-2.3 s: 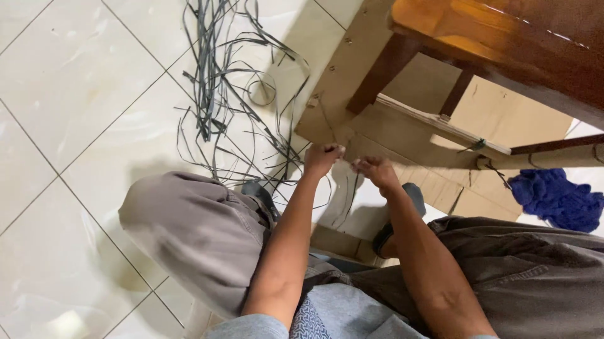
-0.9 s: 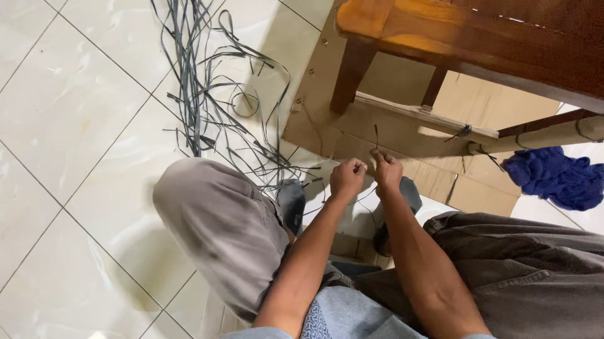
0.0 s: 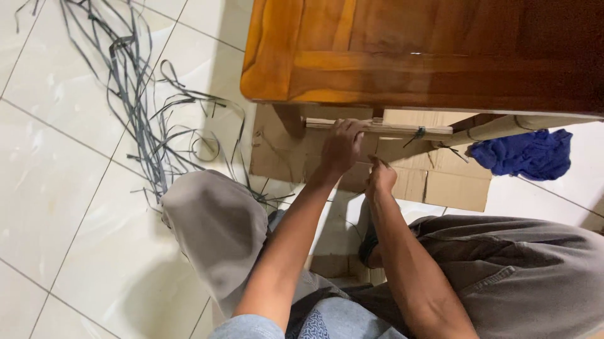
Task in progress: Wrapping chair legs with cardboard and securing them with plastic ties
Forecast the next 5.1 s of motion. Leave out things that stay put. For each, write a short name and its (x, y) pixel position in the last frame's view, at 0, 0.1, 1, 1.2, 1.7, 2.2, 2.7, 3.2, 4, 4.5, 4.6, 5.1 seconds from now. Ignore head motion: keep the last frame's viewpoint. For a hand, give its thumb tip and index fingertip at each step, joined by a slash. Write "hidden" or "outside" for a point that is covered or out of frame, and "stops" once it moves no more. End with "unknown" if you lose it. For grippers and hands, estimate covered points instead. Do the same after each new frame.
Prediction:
short black plastic tie: (371, 168) (375, 161) (376, 159) (376, 156) (374, 151) (373, 143) (379, 138) (381, 139) (379, 130) (381, 130) (381, 129) (389, 131)
left hand: (362, 136)/(367, 127) (369, 134)/(374, 124) (379, 112)/(381, 109) (378, 117)/(378, 115) (389, 119)/(371, 107) (386, 114)/(370, 126) (381, 127)/(378, 126) (380, 130)/(381, 127) (371, 131)/(373, 127) (377, 132)/(378, 130) (376, 132)/(378, 130) (386, 132)/(384, 124)
right hand: (370, 155)/(373, 162) (374, 152)/(376, 157) (380, 141)/(382, 138) (378, 141)/(382, 137) (376, 142)/(383, 140) (375, 142)/(376, 140) (380, 142)/(379, 141) (381, 142)/(380, 139) (383, 134)/(385, 134) (380, 134)/(380, 133) (381, 133)/(381, 132) (384, 130)/(384, 132)

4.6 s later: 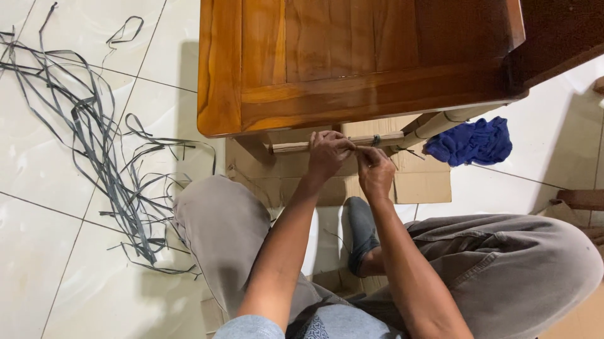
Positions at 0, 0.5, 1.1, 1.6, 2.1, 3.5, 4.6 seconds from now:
short black plastic tie: (356, 148) (363, 149) (343, 146) (342, 148) (337, 158) (338, 158) (349, 153)
left hand: (352, 151)/(353, 148) (360, 151)/(358, 144) (344, 133)/(338, 140) (343, 132)/(325, 135) (340, 164)/(333, 169) (337, 162)/(337, 169) (347, 156)/(347, 154)
right hand: (356, 153)/(355, 151) (358, 149)/(359, 150) (350, 159)/(345, 143) (348, 175)/(343, 143) (345, 169)/(340, 149) (345, 166)/(343, 143) (351, 158)/(348, 155)

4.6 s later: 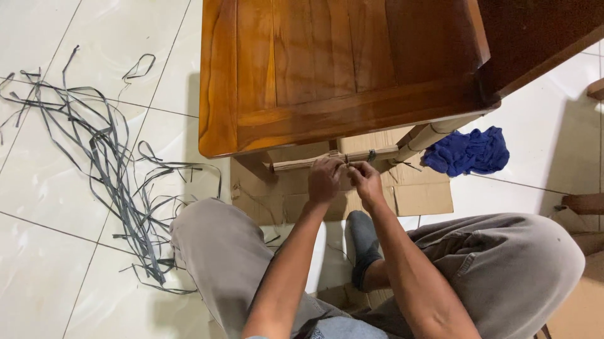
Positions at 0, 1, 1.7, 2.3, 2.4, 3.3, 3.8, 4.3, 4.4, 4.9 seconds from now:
left hand: (345, 166)/(345, 165) (342, 164)/(346, 161) (343, 165)/(345, 162) (345, 165)/(347, 161) (346, 165)/(347, 161) (344, 160)/(345, 156) (341, 158)/(341, 157) (336, 154)/(333, 157) (336, 154)/(332, 159) (341, 154)/(339, 157)
right hand: (349, 167)/(347, 165) (349, 167)/(347, 166) (349, 168)/(347, 164) (349, 169)/(348, 165) (349, 169)/(349, 165) (350, 168)/(349, 163) (344, 168)/(346, 167) (347, 177)/(350, 180) (348, 179)/(350, 180) (343, 170)/(346, 169)

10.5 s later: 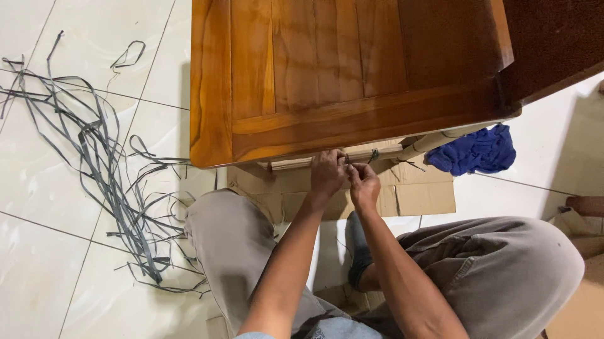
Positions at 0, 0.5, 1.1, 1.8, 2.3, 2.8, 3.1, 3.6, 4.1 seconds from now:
short black plastic tie: (347, 160) (346, 164) (360, 194) stops
short black plastic tie: hidden hidden hidden hidden hidden hidden (226, 257) (230, 254) (241, 254)
left hand: (343, 160)/(343, 157) (341, 161)/(341, 158) (335, 197)/(336, 192) (283, 242)/(279, 236) (254, 256)/(247, 246) (241, 256)/(235, 254) (234, 254)/(227, 255) (232, 252)/(232, 252) (244, 249)/(246, 251)
right hand: (349, 167)/(350, 165) (345, 182)/(346, 181) (329, 215)/(330, 212) (305, 240)/(305, 236) (297, 248)/(295, 245) (293, 253)/(293, 247) (297, 253)/(298, 249) (300, 255)/(300, 251) (258, 248)/(263, 244)

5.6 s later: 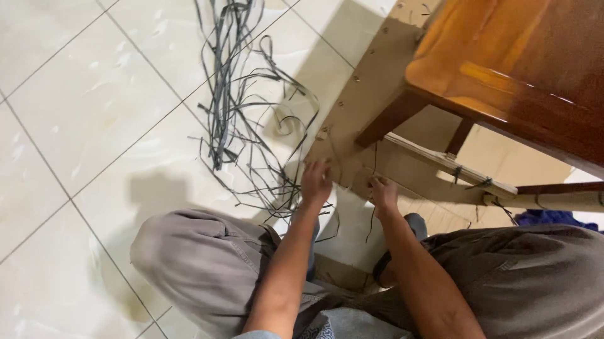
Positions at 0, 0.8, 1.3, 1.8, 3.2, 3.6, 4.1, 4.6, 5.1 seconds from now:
short black plastic tie: (374, 188) (403, 182) (397, 180) (396, 179) (407, 148) (418, 143) (422, 142) (410, 158) (413, 154)
left hand: (330, 168)/(331, 160) (413, 146)/(418, 139) (411, 141)/(414, 135) (416, 137)/(412, 137) (410, 145)/(414, 142) (411, 151)/(411, 150) (416, 152)/(415, 150) (414, 156)/(413, 152) (414, 159)/(414, 155)
right hand: (371, 177)/(371, 178) (412, 161)/(411, 158) (407, 160)/(403, 160) (404, 159)/(399, 161) (406, 157)/(404, 155) (427, 140)/(421, 146) (439, 131)/(426, 133) (417, 158)/(412, 160) (406, 154)/(406, 159)

